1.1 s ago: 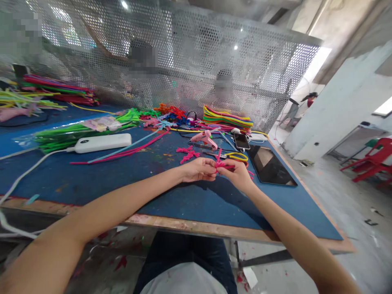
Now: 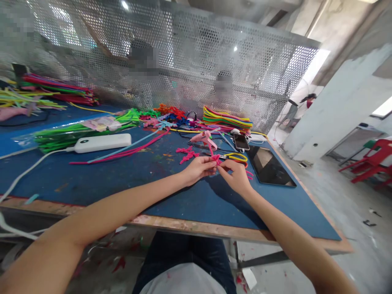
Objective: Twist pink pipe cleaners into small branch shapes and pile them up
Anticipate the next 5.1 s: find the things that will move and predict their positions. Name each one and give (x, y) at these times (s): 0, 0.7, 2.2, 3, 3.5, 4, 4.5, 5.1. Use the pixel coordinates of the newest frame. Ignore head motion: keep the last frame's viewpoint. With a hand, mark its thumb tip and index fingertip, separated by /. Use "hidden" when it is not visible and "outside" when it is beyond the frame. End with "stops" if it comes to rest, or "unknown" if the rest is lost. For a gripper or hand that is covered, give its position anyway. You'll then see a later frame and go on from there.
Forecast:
left hand: (218, 164)/(217, 165) (219, 165)/(217, 163) (219, 163)/(219, 166) (219, 164)/(220, 164) (218, 166)/(216, 168) (219, 165)/(217, 165) (219, 164)/(219, 163) (220, 167)/(208, 161)

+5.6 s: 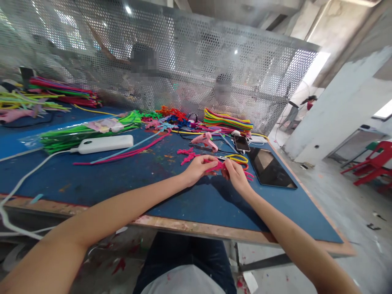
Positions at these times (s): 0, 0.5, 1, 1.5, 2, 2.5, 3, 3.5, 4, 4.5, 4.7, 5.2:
pink pipe cleaner: (219, 167) (218, 167) (222, 167) (220, 171) (222, 171) (215, 171) (220, 173) (213, 175) (213, 174) (215, 172) (216, 160) (208, 169)
left hand: (219, 163)/(218, 163) (219, 164)/(218, 163) (219, 171)/(223, 168) (221, 170)/(219, 174) (213, 169)/(214, 170) (218, 170)/(214, 178) (212, 171)/(215, 173) (214, 176)/(210, 179) (216, 168)/(205, 186) (216, 179)/(218, 177) (217, 170)/(220, 161) (192, 138)/(215, 150)
right hand: (226, 160)/(225, 173) (220, 163)/(221, 174) (222, 162)/(224, 174) (221, 169)/(222, 177) (223, 162)/(217, 176) (219, 174)/(216, 171) (218, 170)/(218, 175) (220, 180)/(214, 182) (222, 184)/(218, 187) (221, 175)/(210, 174) (224, 169)/(217, 155) (231, 161)/(229, 151)

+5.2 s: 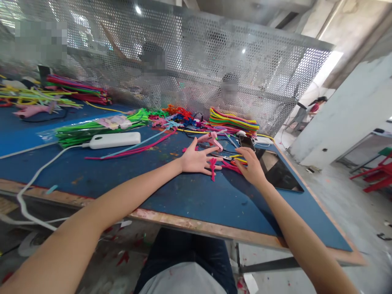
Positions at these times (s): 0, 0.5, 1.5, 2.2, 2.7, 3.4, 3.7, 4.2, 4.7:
pink pipe cleaner: hidden hidden (225, 161) (216, 176) (226, 176) (209, 170) (210, 178) (218, 169) (227, 168)
left hand: (198, 137)/(220, 150) (214, 160)/(223, 160) (218, 158)/(219, 156) (220, 159)/(221, 158) (219, 157)/(222, 159) (222, 168)/(222, 165) (224, 175)/(220, 175) (223, 162)/(222, 166) (227, 179)/(222, 182)
right hand: (237, 160)/(234, 151) (235, 168)/(235, 166) (230, 164)/(227, 167) (223, 170)/(221, 173) (228, 164)/(226, 166) (230, 164)/(226, 164) (229, 167)/(225, 166) (218, 183)/(212, 183) (228, 165)/(228, 165)

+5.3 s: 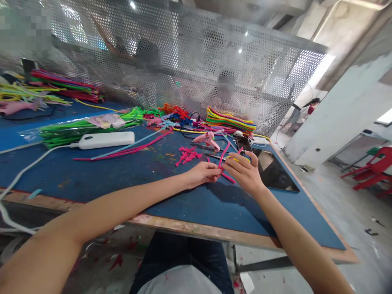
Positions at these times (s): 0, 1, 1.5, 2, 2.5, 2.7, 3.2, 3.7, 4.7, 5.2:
pink pipe cleaner: (222, 162) (219, 168) (225, 174) (222, 175) (219, 171) (220, 171) (220, 171) (221, 183) (218, 176) (215, 180)
left hand: (222, 171)/(219, 175) (223, 170)/(219, 175) (222, 174)/(221, 179) (223, 177)/(216, 181) (222, 177)/(216, 178) (222, 170)/(218, 171) (218, 165)/(219, 161) (214, 168)/(217, 169) (221, 171)/(221, 172) (221, 172)/(223, 175)
right hand: (229, 168)/(223, 168) (220, 174)/(224, 172) (225, 176)/(224, 171) (223, 175)/(223, 176) (219, 173)/(218, 173) (221, 170)/(220, 172) (219, 173)/(218, 175) (218, 174)/(218, 178) (222, 172)/(222, 173) (222, 172)/(221, 172)

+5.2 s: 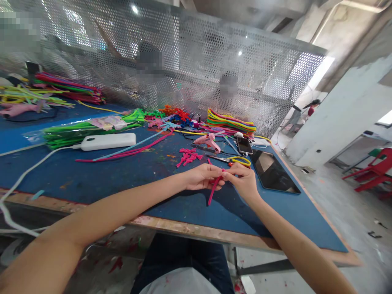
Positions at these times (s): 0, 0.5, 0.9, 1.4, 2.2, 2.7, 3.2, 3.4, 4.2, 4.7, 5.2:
pink pipe cleaner: (216, 181) (216, 179) (220, 176) (221, 173) (217, 180) (216, 179) (220, 177) (224, 174) (222, 174) (217, 184) (226, 176)
left hand: (222, 173)/(224, 177) (226, 173)/(222, 181) (227, 180)/(222, 175) (224, 182)/(225, 184) (226, 178)/(225, 182) (224, 174)/(224, 173) (223, 173)/(221, 180) (225, 181)/(224, 171) (226, 176)/(224, 172) (228, 175)/(227, 177) (220, 175)/(223, 175)
right hand: (223, 173)/(222, 174) (223, 170)/(227, 175) (225, 168)/(233, 179) (224, 172)/(235, 185) (221, 171)/(228, 179) (223, 169)/(232, 178) (222, 168)/(230, 179) (226, 165)/(231, 177) (229, 166)/(232, 178) (229, 171)/(231, 182) (232, 159)/(226, 176)

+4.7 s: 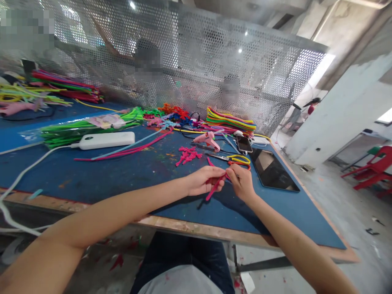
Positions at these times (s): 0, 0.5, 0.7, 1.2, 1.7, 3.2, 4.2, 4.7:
pink pipe cleaner: (216, 183) (225, 174) (221, 170) (222, 173) (219, 172) hidden hidden hidden
left hand: (227, 173)/(226, 176) (219, 173)/(222, 174) (212, 168)/(217, 171) (215, 170)/(218, 171) (218, 173)/(215, 176) (221, 173)/(220, 174) (225, 167)/(222, 168) (224, 172)/(224, 167)
right hand: (228, 170)/(230, 180) (231, 158)/(225, 175) (226, 164)/(221, 178) (223, 170)/(223, 176) (224, 173)/(222, 176) (225, 171)/(224, 166) (224, 170)/(227, 174) (224, 169)/(224, 171)

